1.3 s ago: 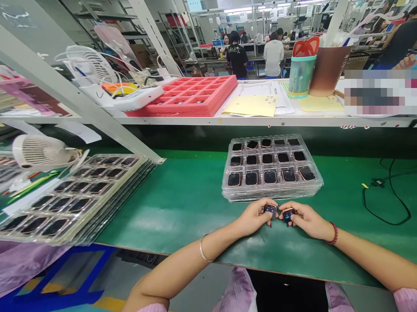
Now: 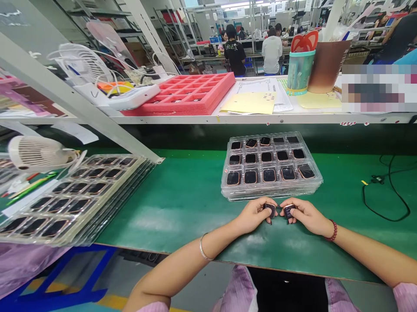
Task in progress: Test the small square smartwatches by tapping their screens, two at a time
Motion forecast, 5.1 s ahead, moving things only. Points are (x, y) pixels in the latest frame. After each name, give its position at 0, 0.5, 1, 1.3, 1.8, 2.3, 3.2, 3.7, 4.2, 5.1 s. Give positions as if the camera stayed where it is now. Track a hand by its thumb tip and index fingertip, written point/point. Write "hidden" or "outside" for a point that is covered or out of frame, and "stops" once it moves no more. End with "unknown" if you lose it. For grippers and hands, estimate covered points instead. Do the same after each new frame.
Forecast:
left hand: (276, 210)/(277, 207) (276, 211)/(278, 208) (275, 215)/(277, 203) (274, 212)/(275, 203) (273, 215)/(275, 203) (271, 217)/(276, 203) (268, 217)/(276, 201) (267, 217)/(276, 201) (274, 213)/(276, 201) (275, 212)/(275, 205)

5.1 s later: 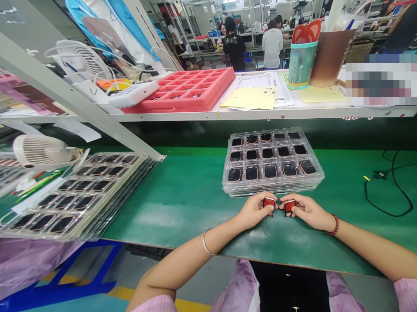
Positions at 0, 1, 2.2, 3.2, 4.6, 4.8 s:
right hand: (290, 210)/(280, 201) (289, 211)/(284, 206) (290, 212)/(287, 207) (292, 214)/(283, 202) stops

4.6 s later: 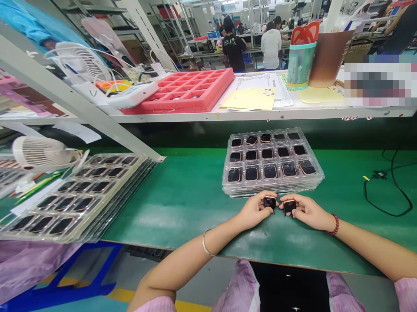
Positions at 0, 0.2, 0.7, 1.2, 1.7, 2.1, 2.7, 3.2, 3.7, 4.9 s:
small square smartwatch: (289, 205) (289, 205) (289, 202) (293, 195) (291, 203) (293, 206) stops
left hand: (273, 211)/(277, 197) (273, 212)/(277, 196) (276, 215)/(277, 195) (263, 187)/(277, 202) (276, 218)/(279, 197) (278, 213)/(281, 200) (277, 212)/(281, 201) (277, 217)/(281, 202) stops
right hand: (293, 214)/(281, 202) (292, 214)/(281, 201) (291, 215)/(282, 194) (296, 190)/(283, 204) (290, 214)/(285, 198) (289, 214)/(284, 203) (290, 215)/(283, 205) stops

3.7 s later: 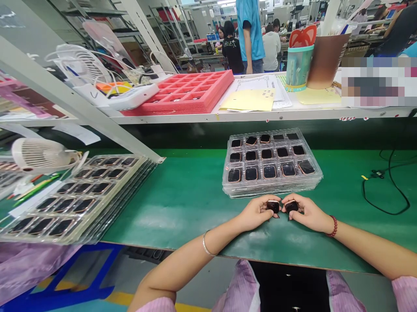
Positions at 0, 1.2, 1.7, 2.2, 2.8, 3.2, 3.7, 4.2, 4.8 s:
small square smartwatch: (273, 206) (273, 207) (292, 290) (286, 304) (266, 203) (267, 200) (265, 206) (263, 214) (274, 203)
small square smartwatch: (291, 206) (291, 207) (292, 204) (290, 204) (319, 278) (292, 199) hidden hidden (293, 202)
left hand: (276, 214)/(281, 201) (277, 216)/(282, 201) outside/(308, 304) outside (275, 210)/(272, 195) (274, 208)/(273, 195) (202, 311)/(232, 238) (254, 241)/(270, 200) (278, 209)/(280, 198)
right hand: (291, 215)/(283, 205) (292, 215)/(283, 205) (289, 209)/(284, 202) (295, 198)/(284, 194) (335, 264)/(294, 246) (293, 203)/(283, 191) unknown

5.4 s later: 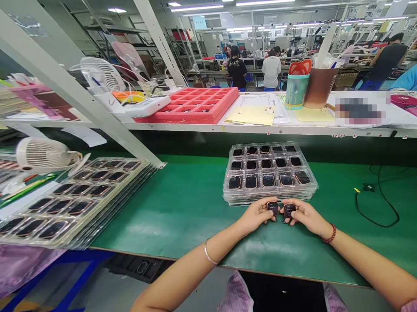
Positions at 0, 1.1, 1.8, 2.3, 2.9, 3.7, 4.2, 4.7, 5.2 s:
small square smartwatch: (272, 208) (276, 212) (276, 214) (276, 213) (272, 212) (277, 146) stops
small square smartwatch: (289, 211) (291, 210) (289, 213) (288, 213) (288, 213) (298, 145) (291, 149) stops
small square smartwatch: (237, 165) (237, 165) (237, 165) (237, 165) (237, 165) (235, 164) (234, 163) (242, 185) (268, 210)
small square smartwatch: (251, 164) (251, 164) (251, 164) (251, 164) (251, 164) (251, 164) (251, 164) (267, 186) (287, 208)
left hand: (276, 214)/(278, 200) (275, 213)/(280, 201) (275, 215)/(279, 205) (276, 215)/(279, 205) (275, 221)/(278, 206) (279, 152)/(279, 142) (236, 161)/(236, 160) (247, 184)/(252, 181) (268, 210)/(276, 200)
right hand: (289, 213)/(282, 203) (296, 211)/(284, 204) (293, 215)/(282, 207) (293, 215)/(282, 207) (289, 221)/(281, 208) (295, 145)/(292, 145) (267, 155)/(266, 155) (264, 188)/(264, 186) (293, 209)/(282, 200)

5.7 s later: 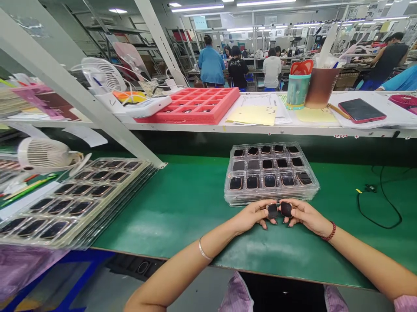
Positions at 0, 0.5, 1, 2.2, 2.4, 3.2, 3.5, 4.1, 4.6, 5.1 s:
left hand: (273, 213)/(278, 203) (274, 216)/(277, 206) (275, 217)/(277, 210) (275, 215)/(276, 212) (274, 215)/(276, 210) (275, 219)/(276, 209) (275, 216)/(276, 206) (276, 219)/(278, 207) (274, 215)/(277, 211) (274, 215)/(277, 211)
right hand: (290, 212)/(280, 202) (287, 216)/(280, 206) (287, 214)/(283, 209) (286, 213)/(282, 212) (286, 214)/(282, 211) (286, 220)/(279, 211) (286, 216)/(280, 208) (286, 218)/(280, 208) (286, 213)/(280, 212) (286, 214)/(280, 212)

